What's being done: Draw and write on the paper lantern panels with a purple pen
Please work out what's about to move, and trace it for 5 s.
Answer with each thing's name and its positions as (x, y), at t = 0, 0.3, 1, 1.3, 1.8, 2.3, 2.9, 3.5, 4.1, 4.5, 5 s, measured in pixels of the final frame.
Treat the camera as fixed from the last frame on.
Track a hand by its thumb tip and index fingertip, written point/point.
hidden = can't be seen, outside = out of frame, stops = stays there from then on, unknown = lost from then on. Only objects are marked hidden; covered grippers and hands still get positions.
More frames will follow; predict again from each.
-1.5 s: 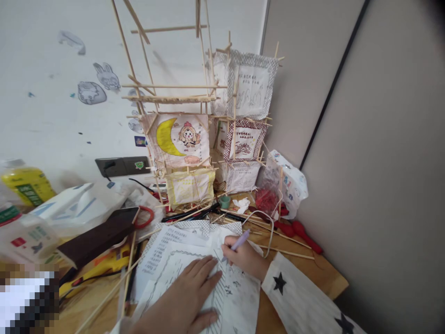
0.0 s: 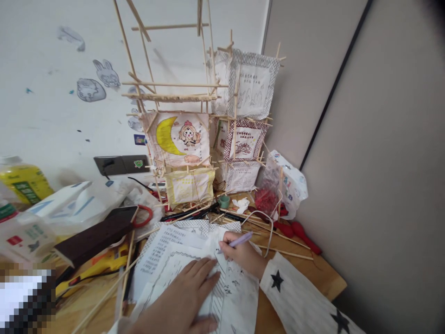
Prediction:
right hand: (221, 245)/(227, 252) (221, 246)/(227, 253) (221, 245)/(228, 252) (221, 245)/(228, 252) (222, 246)/(229, 254) (223, 246)/(230, 254) (223, 248)/(229, 256) (222, 249)/(230, 257) (224, 251)/(231, 260) (225, 250)/(231, 260) (224, 244)/(229, 252)

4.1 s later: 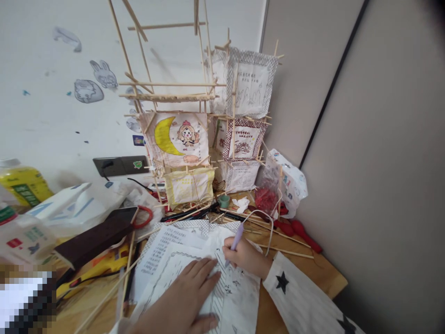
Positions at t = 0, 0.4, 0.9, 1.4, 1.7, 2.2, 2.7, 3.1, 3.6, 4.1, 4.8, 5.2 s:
right hand: (224, 250)/(231, 259) (226, 250)/(232, 259) (224, 243)/(230, 251) (224, 243)/(229, 252) (224, 244)/(230, 252) (225, 245)/(231, 254) (225, 246)/(231, 254) (226, 247)/(232, 255) (227, 247)/(232, 255) (228, 245)/(233, 253) stops

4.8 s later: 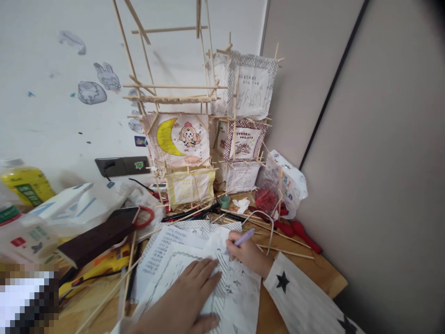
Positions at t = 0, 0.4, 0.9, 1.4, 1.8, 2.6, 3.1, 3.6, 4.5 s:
left hand: (219, 325)/(225, 279) (218, 324)/(225, 278) (218, 324)/(225, 278) (218, 323)/(225, 278) (217, 326)/(224, 278) (218, 324)/(226, 279) (218, 324)/(226, 278) (219, 324)/(227, 278) (202, 270)/(210, 251)
right hand: (227, 243)/(232, 250) (227, 243)/(232, 251) (227, 244)/(232, 251) (228, 244)/(233, 252) (227, 245)/(234, 252) (230, 243)/(235, 250) (228, 244)/(235, 251) (228, 245)/(235, 251) (233, 233)/(237, 243)

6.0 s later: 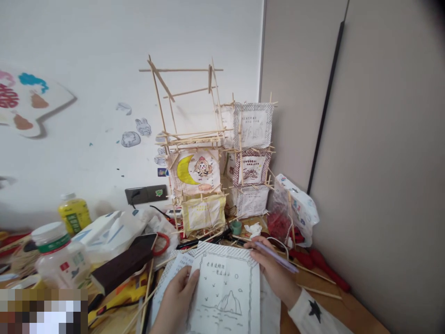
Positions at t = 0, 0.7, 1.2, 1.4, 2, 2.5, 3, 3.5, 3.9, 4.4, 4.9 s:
purple pen: (275, 257) (272, 259) (273, 257) (274, 259) (277, 258) (275, 257) (268, 265) (265, 265) (263, 263) (261, 263) (269, 263)
paper panel with mountain drawing and striped border: (222, 295) (224, 294) (221, 291) (221, 292) (226, 294) (223, 290) (218, 295) (218, 295) (218, 294) (216, 298) (218, 304)
left hand: (201, 269)/(195, 284) (202, 270)/(199, 272) (198, 267)/(195, 270) (197, 267)/(194, 271) (200, 269)/(192, 284) (198, 267)/(195, 276) (196, 267)/(193, 276) (198, 280)/(192, 267) (200, 277)/(195, 264) (205, 281)/(206, 261) (205, 276)/(201, 265)
right hand: (253, 254)/(252, 245) (252, 256)/(252, 244) (251, 255)/(252, 249) (251, 254)/(252, 249) (255, 251)/(255, 248) (255, 249)/(255, 243) (248, 259)/(249, 249) (250, 261)/(249, 251) (250, 262)/(249, 251) (246, 257)/(245, 255) (247, 261)/(246, 260)

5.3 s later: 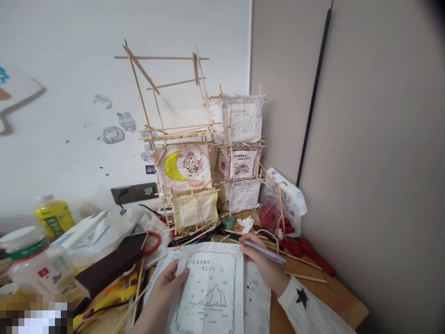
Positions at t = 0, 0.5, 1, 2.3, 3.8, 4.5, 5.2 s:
purple pen: (264, 251) (266, 251) (256, 259) (248, 272) stops
paper panel with mountain drawing and striped border: (211, 291) (212, 291) (207, 282) (213, 315) outside stops
right hand: (242, 249)/(242, 244) (245, 245)/(246, 240) (238, 260)/(236, 253) (230, 270)/(228, 267) (230, 281)/(243, 287) (231, 279)/(244, 286) (233, 275)/(244, 282)

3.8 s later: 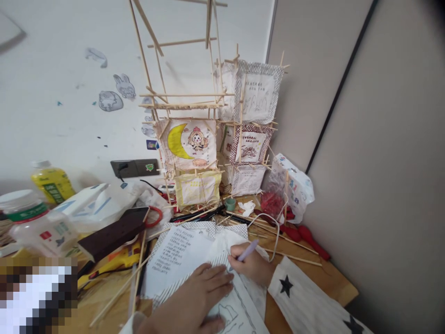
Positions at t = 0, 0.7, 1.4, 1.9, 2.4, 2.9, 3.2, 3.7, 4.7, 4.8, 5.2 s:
left hand: (226, 329)/(241, 291) (225, 329)/(241, 290) (224, 330)/(239, 291) (224, 330)/(239, 292) (224, 328)/(242, 295) (224, 328)/(243, 295) (224, 328)/(243, 295) (222, 327)/(242, 296) (221, 317)/(242, 301) stops

